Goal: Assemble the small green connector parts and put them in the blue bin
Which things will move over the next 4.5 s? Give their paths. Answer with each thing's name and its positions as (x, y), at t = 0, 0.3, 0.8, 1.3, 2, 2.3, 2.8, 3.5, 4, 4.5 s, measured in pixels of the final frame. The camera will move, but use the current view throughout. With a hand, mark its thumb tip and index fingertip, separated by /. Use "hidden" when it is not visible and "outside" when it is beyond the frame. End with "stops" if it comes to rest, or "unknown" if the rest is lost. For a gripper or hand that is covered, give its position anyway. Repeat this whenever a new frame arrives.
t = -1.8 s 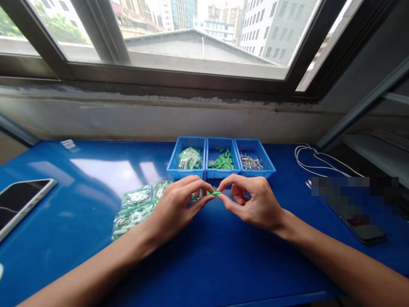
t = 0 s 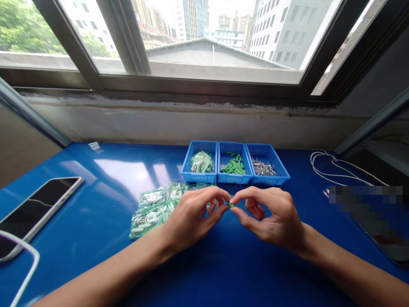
small green connector part: hidden hidden hidden hidden hidden hidden hidden (221, 194) (233, 198) (228, 200)
left hand: (225, 202)/(229, 204) (215, 183)/(219, 182) (216, 186)/(221, 192) (224, 201)/(227, 199) (225, 201)/(228, 199) (225, 203)/(230, 201) (226, 202)/(229, 202) (215, 186)/(220, 187) (216, 188)/(222, 188) (224, 201)/(229, 200)
right hand: (234, 208)/(233, 206) (248, 170)/(246, 163) (231, 198)/(231, 195) (232, 201)/(230, 200) (236, 202)/(234, 199) (235, 204)/(233, 202) (237, 204)/(235, 202) (234, 192)/(228, 185) (234, 201)/(236, 197) (230, 201)/(231, 204)

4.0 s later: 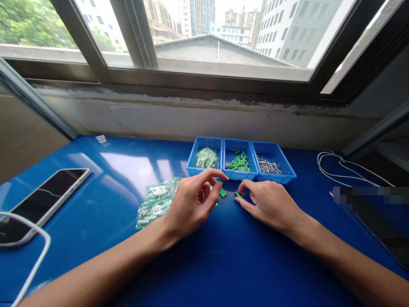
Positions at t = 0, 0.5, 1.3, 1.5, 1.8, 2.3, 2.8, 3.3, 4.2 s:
small green connector part: (238, 194) (235, 195) (237, 196) (236, 200) (238, 202) (246, 174) hidden hidden hidden
small green connector part: hidden hidden hidden hidden hidden (222, 193) (222, 193) (229, 192) (235, 200)
left hand: (222, 183)/(228, 183) (229, 197)/(234, 196) (230, 198)/(232, 199) (231, 202)/(235, 201) (231, 199)/(234, 201) (220, 184)/(225, 179) (217, 177)/(221, 177) (220, 183)/(225, 186) (234, 199)/(235, 205)
right hand: (238, 198)/(240, 194) (235, 197)/(236, 200) (240, 200)/(238, 197) (238, 203)/(235, 200) (241, 205)/(238, 202) (250, 176)/(246, 174) (227, 196)/(226, 191) (236, 196)/(233, 195) (239, 203)/(236, 200)

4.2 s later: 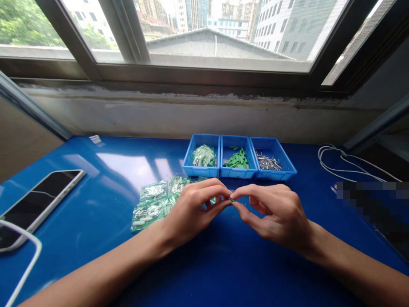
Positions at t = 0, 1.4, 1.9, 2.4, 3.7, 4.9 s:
small green connector part: hidden (218, 194) (221, 196) (225, 192) (233, 200) (237, 177)
left hand: (231, 198)/(233, 203) (215, 175)/(221, 176) (215, 177)/(222, 181) (219, 180)/(222, 185) (230, 198)/(231, 202) (212, 180)/(217, 180)
right hand: (236, 202)/(233, 199) (250, 163)/(247, 157) (230, 204)/(225, 202) (232, 195)/(231, 197) (235, 202)/(235, 199) (245, 178)/(242, 176)

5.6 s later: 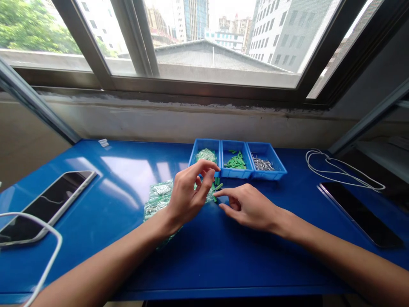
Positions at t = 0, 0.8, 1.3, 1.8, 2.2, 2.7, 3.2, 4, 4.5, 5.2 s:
small green connector part: (216, 199) (229, 186) (232, 189) (232, 189) (234, 192) (234, 181) hidden hidden hidden hidden
small green connector part: hidden hidden hidden hidden hidden hidden hidden hidden (228, 200) (239, 190)
small clear bag of screws and green parts: (210, 194) (210, 194) (210, 194) (210, 194) (210, 194) (210, 194) (210, 194) (211, 197) (218, 198) (220, 196)
left hand: (213, 171)/(219, 173) (225, 184)/(228, 181) (227, 188)/(230, 189) (229, 191)/(232, 189) (230, 191)/(233, 192) (223, 179)/(227, 176) (213, 169)/(219, 169) (216, 172)/(222, 171) (216, 173)/(221, 176) (221, 182)/(226, 185)
right hand: (221, 206)/(213, 199) (234, 190)/(232, 188) (235, 192)/(234, 190) (236, 191)/(234, 189) (239, 193)/(236, 193) (239, 182)/(236, 182) (224, 212)/(214, 209) (220, 211)/(211, 203) (228, 207)/(228, 198) (241, 194)/(237, 189)

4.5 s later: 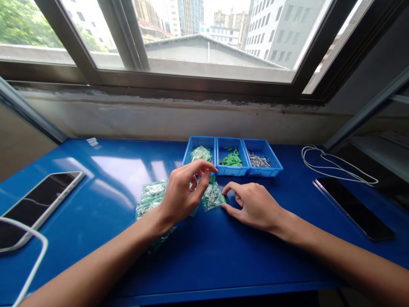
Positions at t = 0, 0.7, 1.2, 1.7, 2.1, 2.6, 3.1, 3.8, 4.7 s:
small green connector part: (224, 199) (235, 189) (228, 186) (226, 186) (228, 187) (229, 187) hidden hidden hidden
small green connector part: hidden hidden hidden hidden hidden hidden (214, 177) (214, 185) (228, 184)
small clear bag of screws and green parts: (213, 197) (214, 209) stops
left hand: (211, 172)/(216, 174) (216, 180)/(221, 184) (225, 189)/(225, 186) (224, 187)/(225, 191) (225, 188)/(231, 186) (225, 189)/(228, 188) (207, 168)/(212, 168) (210, 171)/(214, 172) (224, 186)/(226, 187)
right hand: (224, 206)/(224, 197) (238, 192)/(233, 187) (231, 188)/(229, 189) (228, 188)/(227, 187) (230, 189)/(228, 189) (232, 190)/(231, 189) (236, 166)/(232, 159) (221, 188)/(220, 188) (230, 191)/(230, 188)

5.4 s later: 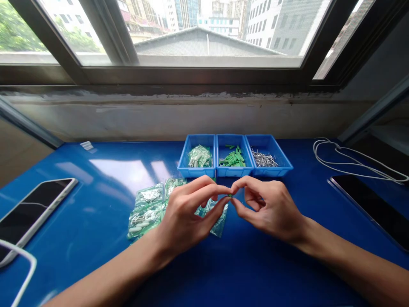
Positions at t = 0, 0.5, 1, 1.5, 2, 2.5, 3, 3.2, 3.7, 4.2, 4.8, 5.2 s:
small green connector part: hidden hidden (213, 183) (219, 192) (226, 200) (231, 193) (231, 204) (232, 198) (232, 209) (237, 197) hidden hidden
small green connector part: hidden hidden (209, 184) (209, 184) hidden hidden hidden hidden hidden hidden hidden (227, 192)
left hand: (225, 196)/(234, 194) (224, 198)/(233, 196) (203, 175)/(214, 176) (203, 175)/(214, 177) (210, 181)/(219, 184) (225, 197)/(229, 192) (226, 202)/(230, 204) (225, 201)/(226, 201) (228, 205)/(230, 207) (224, 196)/(225, 190) (204, 173)/(206, 172) (211, 180)/(216, 184)
right hand: (234, 199)/(232, 197) (238, 200)/(237, 198) (248, 164)/(244, 160) (226, 194)/(221, 188) (234, 196)/(224, 189) (235, 196)/(233, 194) (235, 206)/(234, 205) (237, 201)/(235, 199) (238, 209)/(237, 207) (240, 199)/(239, 197) (221, 186)/(213, 187) (231, 191)/(226, 186)

